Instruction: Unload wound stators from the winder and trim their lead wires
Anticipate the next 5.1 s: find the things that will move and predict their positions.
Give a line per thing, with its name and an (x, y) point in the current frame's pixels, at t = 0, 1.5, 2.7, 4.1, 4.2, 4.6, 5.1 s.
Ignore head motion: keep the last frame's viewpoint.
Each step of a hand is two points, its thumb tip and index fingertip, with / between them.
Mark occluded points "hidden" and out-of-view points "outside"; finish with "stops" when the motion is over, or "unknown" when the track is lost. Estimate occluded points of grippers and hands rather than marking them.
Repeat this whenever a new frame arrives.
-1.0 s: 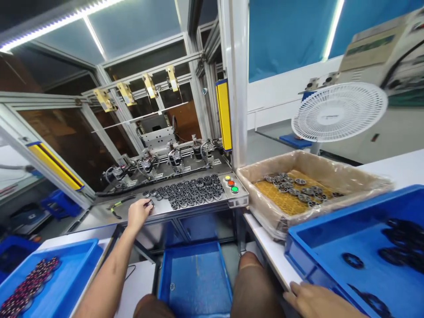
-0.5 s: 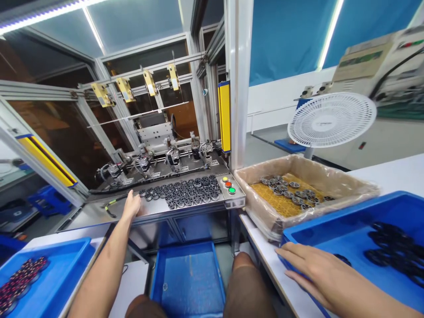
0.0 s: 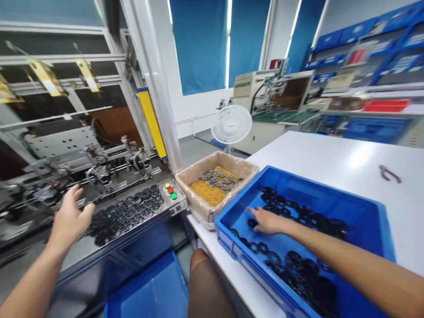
silver metal stator core: hidden hidden (195, 277) (195, 276) (200, 275) (201, 279) (205, 283)
black plastic stator end cap: (253, 223) hidden (208, 283) (204, 284) (210, 279) (209, 280) (212, 286)
left hand: (95, 200)/(83, 181) (224, 181)/(222, 181) (208, 300)/(201, 258) unknown
right hand: (258, 228)/(246, 210) (258, 232)/(256, 236) (210, 300)/(211, 294) (207, 292)/(203, 270) (209, 294)/(206, 272) (213, 289)/(208, 276) (213, 296)/(207, 283)

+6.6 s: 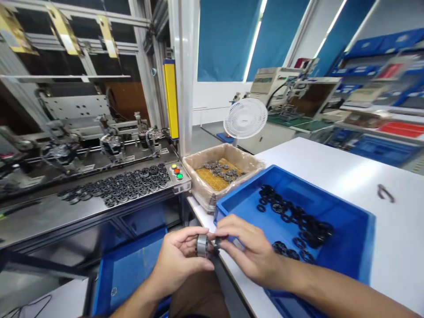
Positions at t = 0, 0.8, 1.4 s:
black plastic stator end cap: (215, 245) (212, 249) (211, 254)
left hand: (216, 269)/(208, 230) (219, 270)/(210, 230) (221, 276)/(215, 234)
right hand: (222, 238)/(212, 236) (216, 257)/(213, 237) (219, 261)/(213, 243)

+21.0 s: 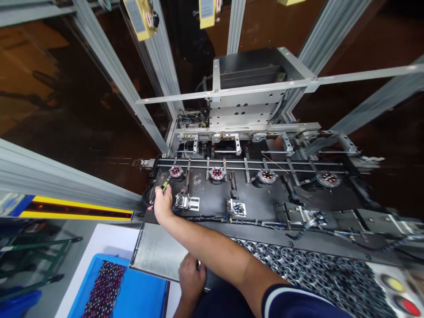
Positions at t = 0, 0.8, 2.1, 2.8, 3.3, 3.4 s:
green and black wire cutters: (164, 188) (196, 202) (269, 237) (274, 206) (275, 203) (277, 207)
left hand: (197, 259)/(201, 259) (199, 255)/(200, 254) (202, 256)/(199, 251) stops
right hand: (157, 185)/(161, 181) (187, 201)/(186, 194) (269, 241)/(253, 222) (276, 203)/(270, 200) (275, 199)/(271, 199) (277, 207)/(272, 205)

